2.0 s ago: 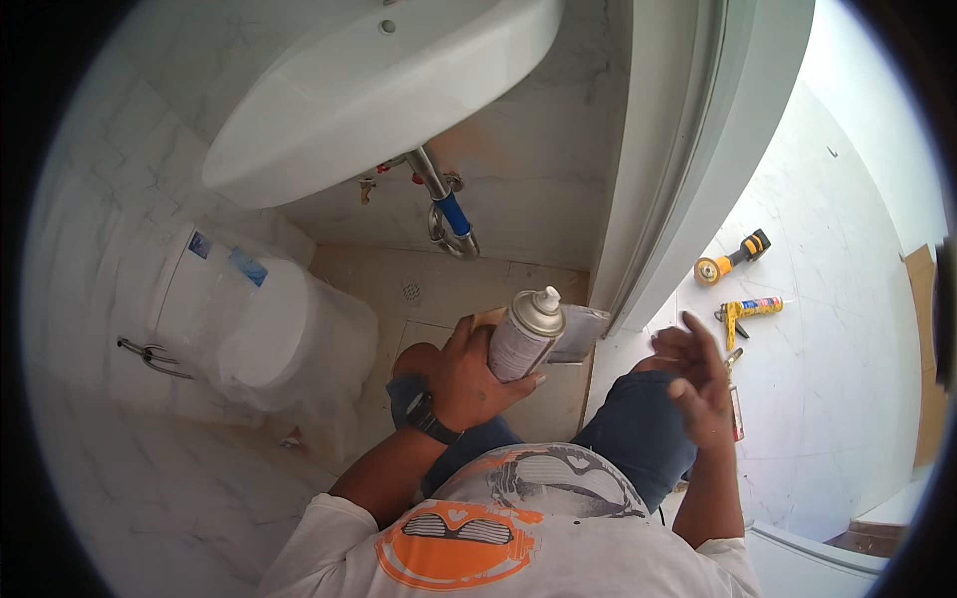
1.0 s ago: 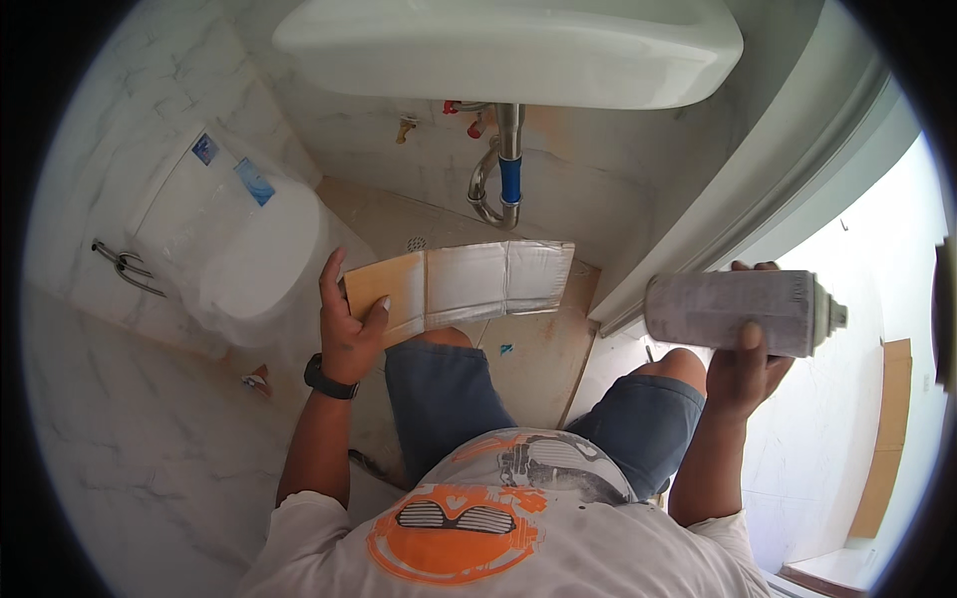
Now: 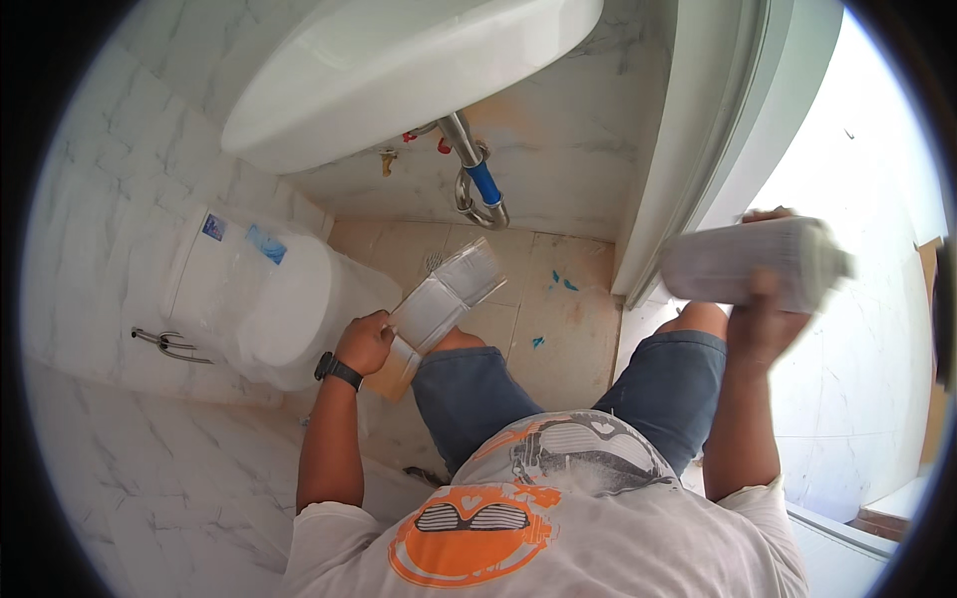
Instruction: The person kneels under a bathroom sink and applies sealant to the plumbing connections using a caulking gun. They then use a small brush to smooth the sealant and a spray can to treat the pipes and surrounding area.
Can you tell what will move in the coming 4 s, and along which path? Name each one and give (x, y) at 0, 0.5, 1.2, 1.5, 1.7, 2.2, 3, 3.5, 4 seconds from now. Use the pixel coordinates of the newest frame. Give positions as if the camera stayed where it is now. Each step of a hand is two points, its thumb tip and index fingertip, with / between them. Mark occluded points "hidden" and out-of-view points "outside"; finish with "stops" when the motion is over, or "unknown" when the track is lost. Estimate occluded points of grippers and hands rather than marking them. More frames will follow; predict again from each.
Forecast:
spray paint can: (752, 265) (638, 288) (720, 266) (751, 274) (638, 312) (620, 301) (616, 304) (650, 280) (609, 270)
silver-painted cardboard strip: (434, 311) (424, 279) (425, 272) (421, 271) (419, 266) (423, 253) (435, 246) (438, 209) (440, 194)
left hand: (392, 328)/(386, 326) (387, 312)/(383, 311) (386, 299)/(390, 291) (386, 298)/(389, 290) (383, 296)/(386, 285) (389, 277)/(390, 268) (403, 260)/(402, 250) (398, 220)/(403, 206) (402, 195)/(406, 180)
right hand: (685, 288)/(723, 236) (608, 301)/(643, 231) (655, 290)/(688, 224) (673, 298)/(706, 228) (622, 301)/(661, 241) (619, 294)/(667, 236) (610, 276)/(632, 210) (631, 268)/(694, 185) (595, 261)/(624, 198)

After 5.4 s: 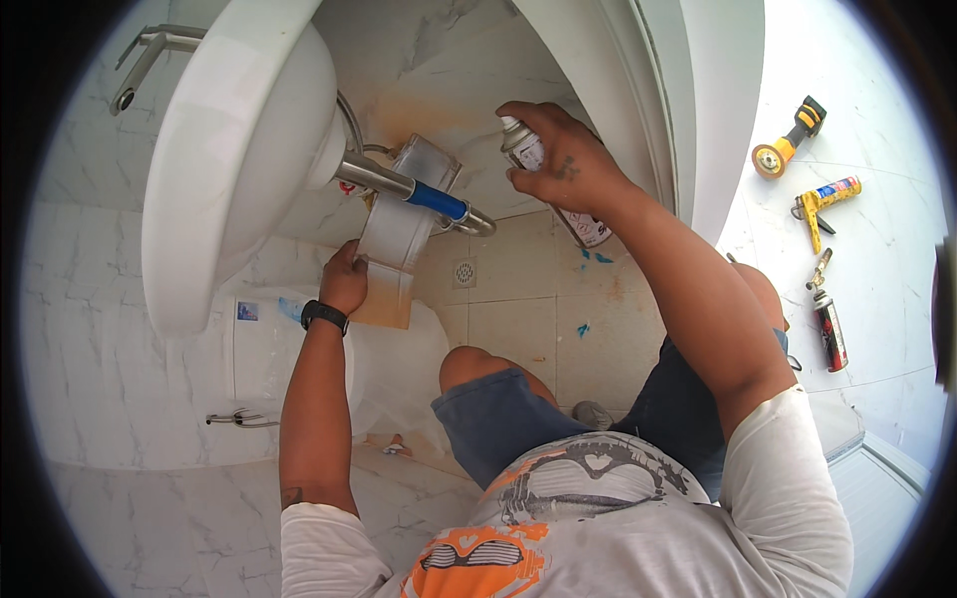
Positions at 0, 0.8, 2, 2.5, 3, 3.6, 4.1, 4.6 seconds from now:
spray paint can: (553, 181) (553, 186) (563, 227) (585, 253) (560, 269) (536, 255) (499, 275) (492, 284)
silver-painted cardboard strip: (399, 229) (405, 229) (411, 231) (413, 232) (411, 231) (417, 226) stops
left hand: (361, 257)/(360, 239) (368, 255)/(368, 235) (374, 257)/(374, 236) (375, 257)/(375, 238) (376, 255)/(376, 237) (386, 249)/(386, 236) stops
right hand: (518, 176)/(506, 113) (527, 184)/(505, 114) (549, 238)/(530, 168) (559, 240)/(543, 173) (549, 276)/(527, 211) (535, 271)/(506, 218) (503, 275)/(451, 237) (500, 286)/(445, 251)

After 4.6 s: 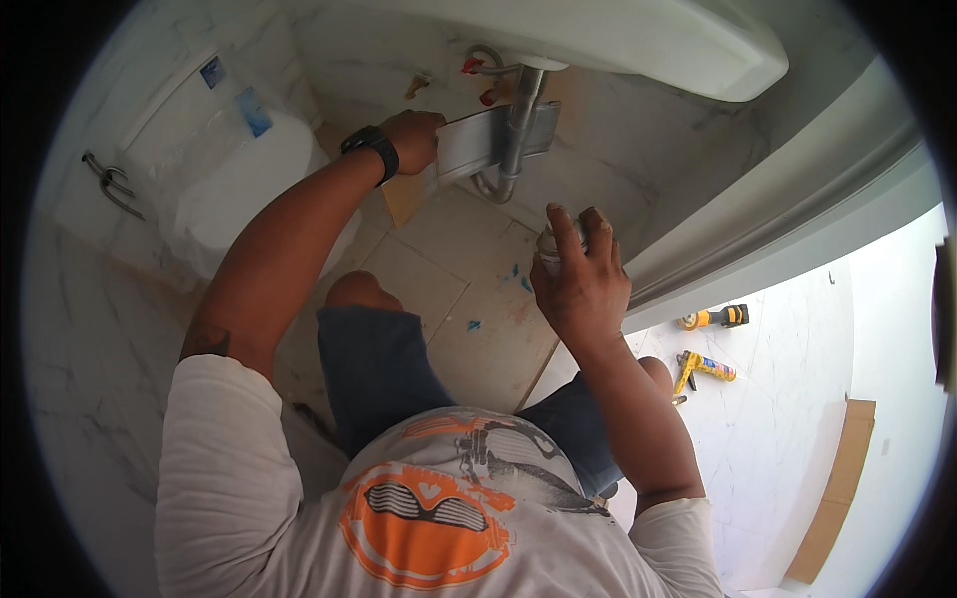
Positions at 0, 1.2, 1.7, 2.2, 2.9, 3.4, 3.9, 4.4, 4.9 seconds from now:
spray paint can: (556, 251) (571, 214) (565, 184) (587, 236) (588, 191) (580, 223) (578, 274) (561, 257) (576, 355)
silver-painted cardboard strip: (468, 148) (464, 155) (469, 150) (463, 150) (452, 148) (448, 147) (449, 142) (367, 204) (314, 170)
left hand: (429, 135)/(438, 127) (429, 146)/(440, 140) (430, 145)/(438, 138) (430, 142)/(434, 130) (413, 137)/(422, 124) (411, 135)/(417, 119) (407, 141)/(412, 128) (406, 128)/(412, 119) (290, 200)/(285, 199)
right hand: (548, 255)/(557, 202) (521, 201)/(499, 158) (545, 201)/(534, 153) (574, 210)/(600, 165) (578, 159)/(595, 127) (570, 186)/(588, 159) (563, 244)/(604, 207) (549, 224)/(575, 211) (614, 304)/(626, 292)

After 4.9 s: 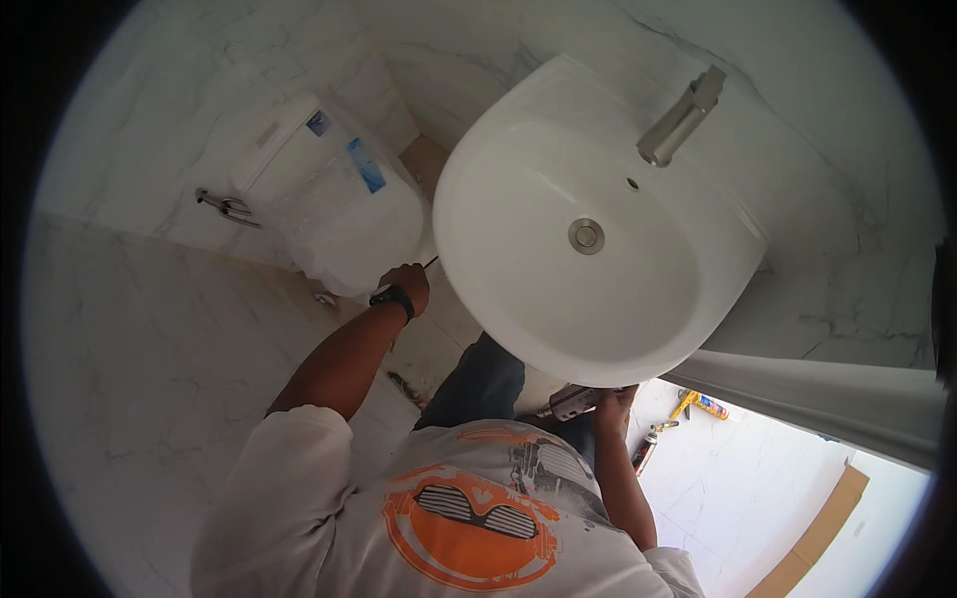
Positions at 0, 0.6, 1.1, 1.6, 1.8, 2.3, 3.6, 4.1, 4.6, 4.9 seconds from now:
spray paint can: (576, 399) (620, 541) (549, 548) (478, 481) (463, 474) (429, 426) (427, 316) (482, 273) (495, 264) (493, 254)
silver-painted cardboard strip: (431, 263) (397, 197) (381, 130) (446, 150) hidden hidden (556, 235) (570, 251) stops
left hand: (417, 289)/(411, 279) (359, 208)/(364, 203) (333, 129)/(342, 124) (421, 132)/(437, 130) (448, 148)/(457, 146) (488, 175)/(507, 176) (529, 228)/(539, 225) (539, 242)/(549, 242) stops
right hand: (605, 377)/(621, 366) (675, 556)/(669, 537) (606, 583)/(606, 552) (531, 537)/(538, 517) (486, 512)/(500, 495) (434, 455)/(451, 455) (437, 308)/(481, 322) (488, 266)/(521, 259) (490, 262)/(522, 252) (489, 252)/(521, 239)

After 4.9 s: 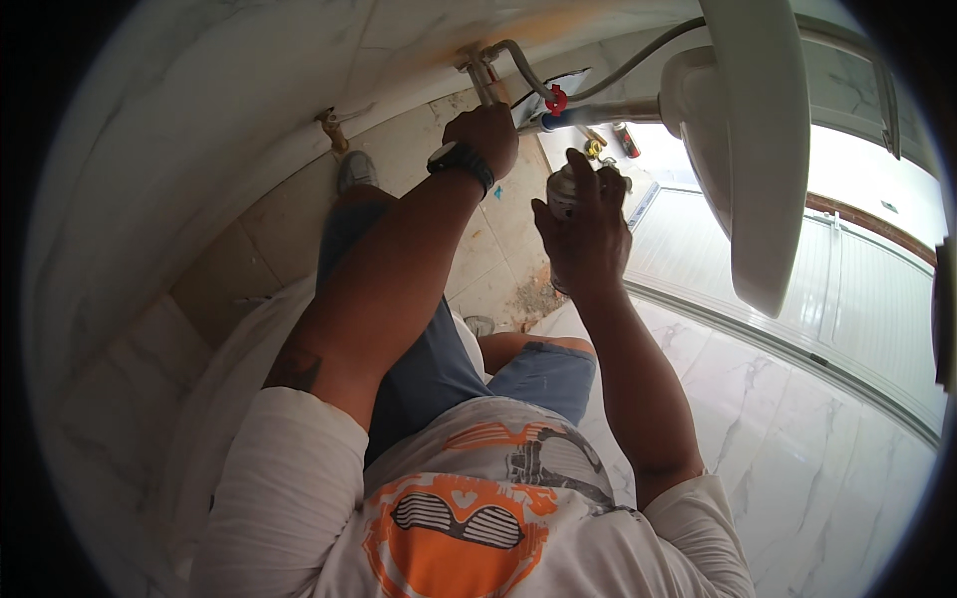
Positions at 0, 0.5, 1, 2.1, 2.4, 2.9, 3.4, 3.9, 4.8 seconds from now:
spray paint can: (565, 206) (550, 186) (560, 171) (535, 192) (548, 204) (545, 227) (554, 240) (559, 229) (636, 284)
right hand: (541, 209)/(568, 156) (538, 188)/(559, 132) (540, 178)/(561, 124) (510, 197)/(535, 146) (523, 197)/(553, 149) (523, 229)/(557, 180) (531, 236)/(567, 190) (534, 230)/(580, 180) (669, 261)/(657, 240)

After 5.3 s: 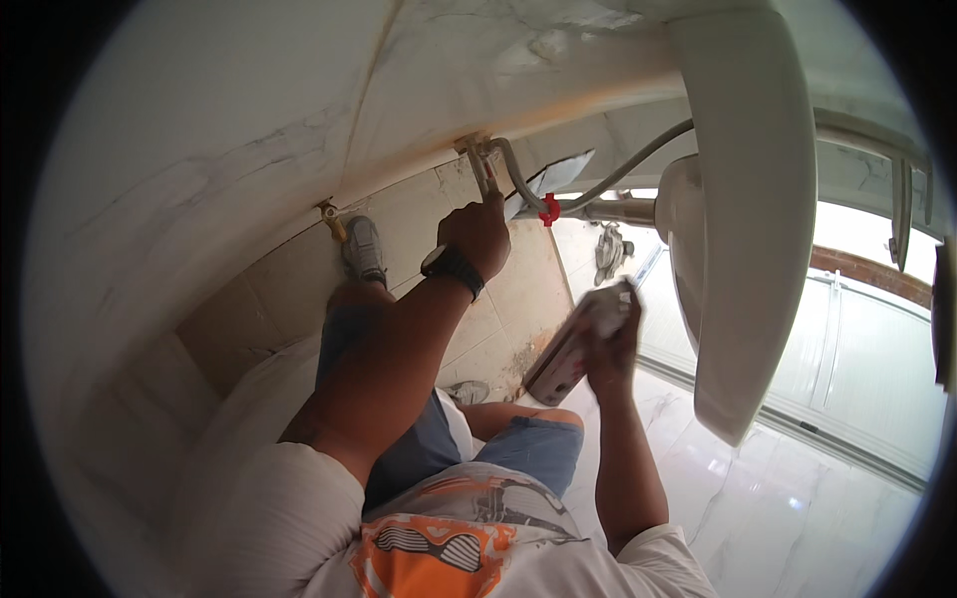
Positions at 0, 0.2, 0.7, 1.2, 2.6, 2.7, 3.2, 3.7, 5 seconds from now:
spray paint can: (577, 345) (585, 332) (587, 321) (564, 339) (618, 383) (582, 399) (608, 382) (651, 396) (692, 296)
silver-painted cardboard strip: (535, 188) (536, 183) (527, 183) (526, 186) (442, 327) (435, 325) (477, 321) (670, 391) (712, 268)
left hand: (492, 222)/(494, 202) (491, 220)/(490, 207) (483, 220)/(480, 205) (488, 223)/(485, 208) (421, 336)/(420, 322) (413, 334)/(409, 321) (459, 329)/(455, 310) (664, 422)/(672, 391) (733, 293)/(723, 266)
right hand: (573, 335)/(605, 290) (573, 321)/(616, 274) (563, 310)/(606, 266) (578, 311)/(607, 273) (642, 375)/(644, 351) (627, 373)/(634, 346) (639, 361)/(651, 339) (671, 378)/(673, 368) (698, 278)/(690, 275)

